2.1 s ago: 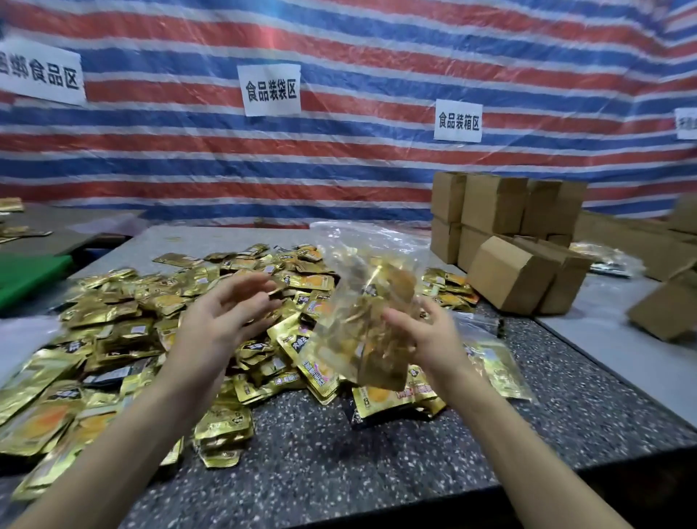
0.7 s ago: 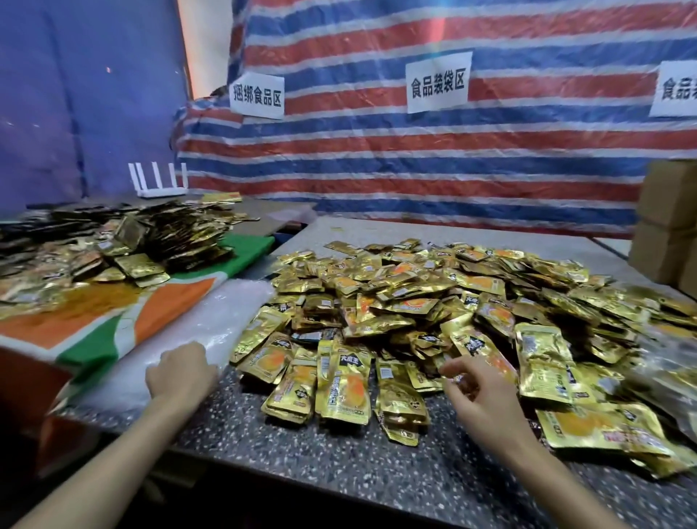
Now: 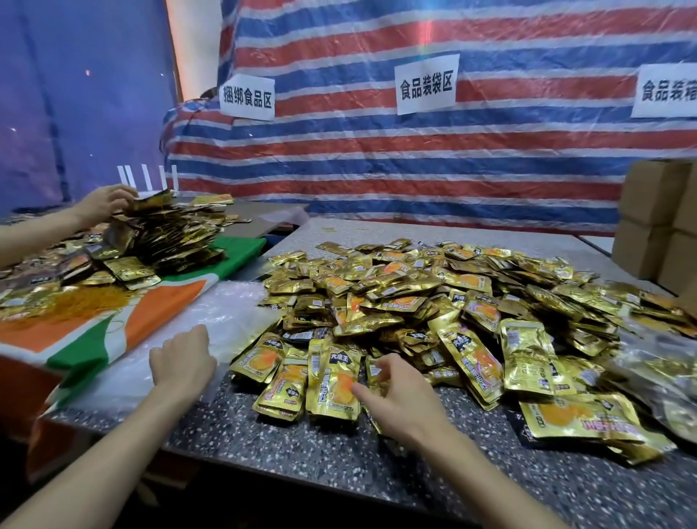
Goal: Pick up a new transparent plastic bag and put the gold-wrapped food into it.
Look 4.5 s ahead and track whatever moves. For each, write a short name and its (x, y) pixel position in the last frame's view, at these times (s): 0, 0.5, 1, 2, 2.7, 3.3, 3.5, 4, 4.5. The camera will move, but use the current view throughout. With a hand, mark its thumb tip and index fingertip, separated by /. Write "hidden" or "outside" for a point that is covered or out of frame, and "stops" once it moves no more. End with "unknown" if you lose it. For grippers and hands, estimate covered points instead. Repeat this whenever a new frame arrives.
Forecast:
clear zip bag with red seal line: (191, 333) (195, 336) (277, 268) (451, 386) (463, 327) (446, 328) (441, 359) (435, 418) (426, 366)
bundle of gold snack packets: (335, 380) (342, 370) (367, 343) (505, 398) (540, 331) (537, 261) (508, 288) (515, 359) (451, 324)
left hand: (199, 357)/(201, 348) (235, 359)/(183, 341) (262, 288)/(274, 265) (483, 417)/(467, 389) (444, 300)/(443, 305) (456, 309)/(443, 305) (457, 309)/(464, 318) (442, 345)/(454, 363) (427, 304)/(431, 305)
right hand: (345, 380)/(370, 363) (328, 366)/(368, 351) (364, 327)/(373, 289) (474, 386)/(485, 405) (507, 322)/(519, 336) (536, 267)/(555, 228) (508, 292)/(563, 249) (482, 377)/(525, 337) (461, 334)/(452, 294)

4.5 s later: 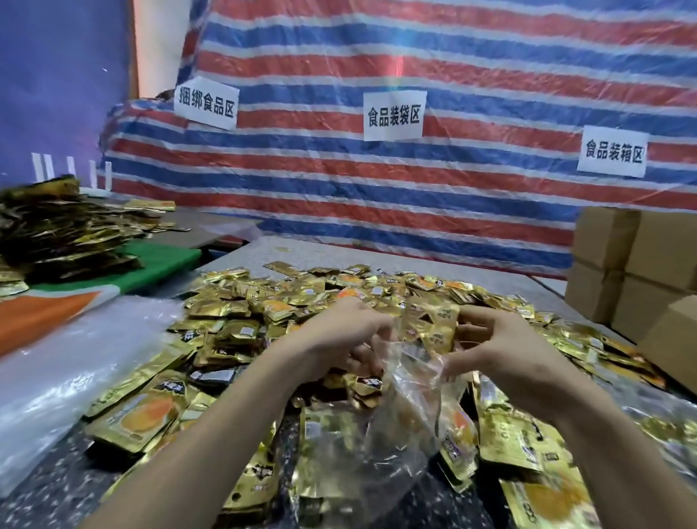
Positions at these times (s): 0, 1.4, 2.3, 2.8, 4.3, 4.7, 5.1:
clear zip bag with red seal line: (381, 431) (422, 409) (415, 417) (405, 419) (436, 389) (439, 404) (464, 415)
bundle of gold snack packets: (419, 371) (411, 445) (409, 442) (397, 450) (418, 420) (418, 429) (443, 441)
bundle of gold snack packets: hidden (479, 339) (480, 300) (432, 352) (450, 427) (459, 439) (474, 454)
left hand: (387, 340)/(392, 341) (394, 321)/(412, 319) (401, 308)/(399, 320) (400, 291)/(402, 313) (404, 323)/(413, 326) (426, 331)/(423, 326) (406, 342)/(402, 346)
right hand: (432, 385)/(421, 327) (465, 340)/(461, 325) (527, 267)/(517, 275) (443, 304)/(438, 322) (475, 324)/(464, 306) (464, 367)/(451, 319) (515, 345)/(504, 350)

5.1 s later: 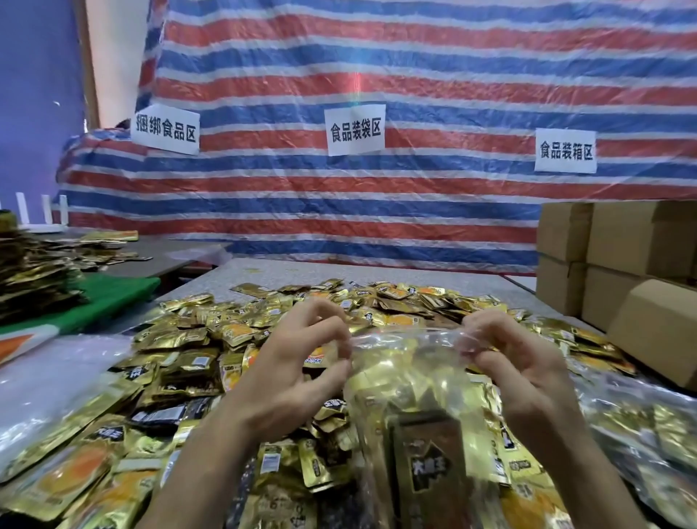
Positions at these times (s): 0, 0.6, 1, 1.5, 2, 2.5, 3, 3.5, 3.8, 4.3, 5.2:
clear zip bag with red seal line: (419, 431) (418, 406) (425, 405) (380, 412) (377, 411) (363, 409) (369, 421) (366, 414) (377, 413) (384, 413) (370, 423)
bundle of gold snack packets: (397, 464) (382, 433) (393, 423) (350, 457) (355, 425) (334, 419) (343, 429) (344, 425) (353, 421) (360, 424) (348, 475)
bundle of gold snack packets: (431, 474) (431, 473) (428, 470) (398, 468) (375, 475) (357, 466) (365, 487) (362, 485) (366, 484) (382, 487) (391, 482)
left hand: (351, 357)/(350, 360) (342, 317)/(333, 279) (343, 323)/(347, 325) (349, 327)/(351, 335) (341, 307)/(341, 313) (327, 306)/(337, 332) (328, 310)/(332, 332) (297, 298)/(309, 321) (303, 299)/(317, 324) (309, 301)/(325, 325) (338, 323)/(347, 340)
right hand: (470, 347)/(457, 354) (492, 341)/(491, 291) (492, 343)/(490, 298) (329, 337)/(320, 313) (334, 315)/(340, 320) (324, 316)/(333, 321) (366, 323)/(372, 336) (446, 340)/(447, 351) (478, 355)/(463, 351) (507, 360)/(489, 346) (327, 341)/(325, 293)

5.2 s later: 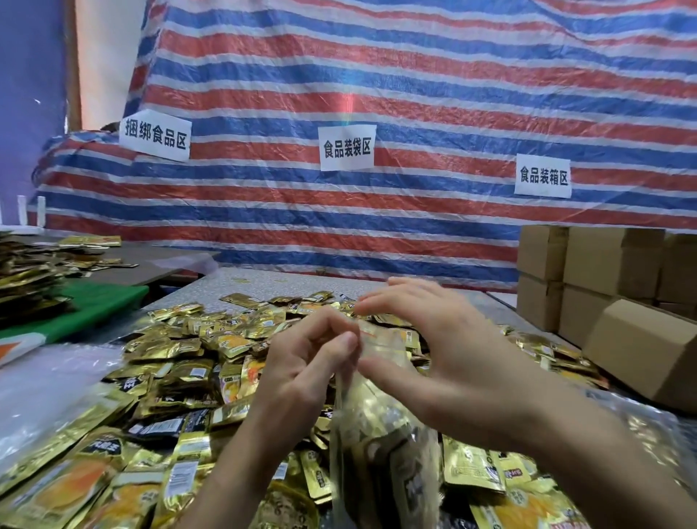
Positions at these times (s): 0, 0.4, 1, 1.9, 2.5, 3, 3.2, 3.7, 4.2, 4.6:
clear zip bag with red seal line: (387, 431) (383, 434) (387, 444) (373, 433) (370, 423) (372, 425) (376, 426) (401, 464) (398, 488) (417, 504)
bundle of gold snack packets: (368, 480) (362, 451) (363, 456) (365, 439) (367, 429) (362, 428) (365, 428) (381, 504) (377, 472) (397, 470)
bundle of gold snack packets: (408, 485) (409, 491) (412, 500) (367, 503) (368, 495) (367, 500) (368, 500) (407, 525) outside outside
left hand: (353, 336)/(361, 352) (348, 331)/(358, 345) (353, 333)/(357, 348) (320, 317)/(328, 328) (310, 312)/(325, 324) (305, 311)/(320, 317) (302, 312)/(314, 324) (470, 352)/(476, 325) (464, 356)/(451, 356) (471, 343)/(465, 348)
right hand: (349, 353)/(343, 308) (348, 339)/(359, 348) (352, 336)/(361, 350) (458, 358)/(453, 374) (469, 378)/(467, 386) (484, 382)/(475, 385) (483, 370)/(471, 369) (451, 365)/(437, 362) (467, 357)/(453, 354) (476, 347)/(471, 351)

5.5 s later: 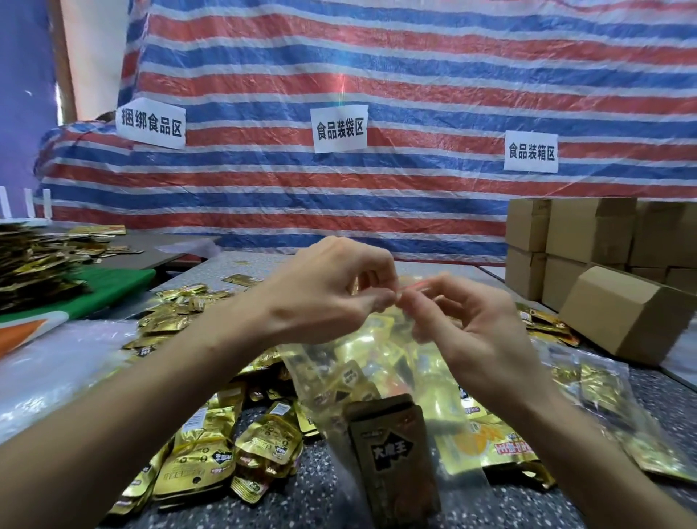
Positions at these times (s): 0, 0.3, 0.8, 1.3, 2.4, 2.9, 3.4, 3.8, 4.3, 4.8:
clear zip bag with red seal line: (387, 406) (398, 400) (500, 379) (421, 403) (344, 413) (339, 418) (337, 420) (347, 411) (357, 406) (363, 406)
bundle of gold snack packets: (351, 398) (369, 410) (474, 396) (389, 420) (341, 420) (337, 424) (333, 422) (337, 418) (338, 412) (339, 406)
bundle of gold snack packets: (392, 460) (413, 462) (524, 433) (436, 466) (360, 459) (350, 460) (347, 459) (352, 462) (355, 465) (360, 467)
left hand: (395, 294)/(393, 300) (393, 301)/(385, 302) (252, 366)/(269, 350) (345, 339)/(348, 329) (341, 314)/(341, 311) (336, 316)/(339, 312) (329, 322)/(332, 320) (333, 315)/(334, 313) (327, 309)/(329, 306) (319, 307)/(323, 304)
right hand: (404, 293)/(394, 300) (435, 288)/(421, 295) (561, 278)/(538, 288) (487, 295)/(469, 308) (344, 319)/(342, 321) (339, 322)/(342, 326) (337, 326)/(342, 328) (352, 316)/(354, 324) (371, 320)/(368, 320) (394, 320)/(394, 323)

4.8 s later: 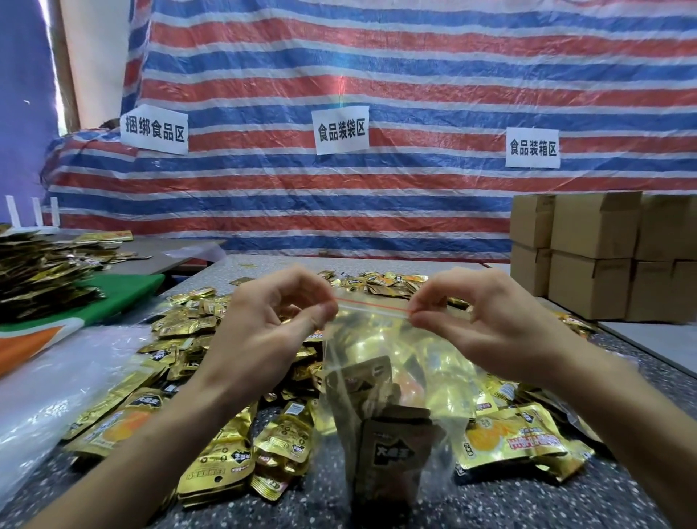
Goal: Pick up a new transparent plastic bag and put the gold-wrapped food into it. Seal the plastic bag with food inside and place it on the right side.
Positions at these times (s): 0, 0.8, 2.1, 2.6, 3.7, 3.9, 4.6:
clear zip bag with red seal line: (392, 401) (404, 401) (447, 396) (461, 394) (569, 350) (540, 354) hidden
bundle of gold snack packets: (357, 404) (364, 396) (375, 392) (377, 389) hidden hidden hidden
bundle of gold snack packets: (392, 458) (406, 459) (455, 456) (452, 450) (560, 366) (534, 366) hidden
left hand: (334, 309)/(339, 306) (322, 303)/(323, 299) (318, 296)/(327, 302) (343, 294)/(348, 297) (402, 355)/(408, 339) (350, 350)/(353, 326) (69, 395)/(64, 409)
right hand: (407, 319)/(408, 322) (445, 324)/(443, 329) (469, 314)/(470, 326) (382, 444)/(370, 376) (464, 341)/(487, 309) (366, 329)/(365, 310) (327, 387)/(317, 374)

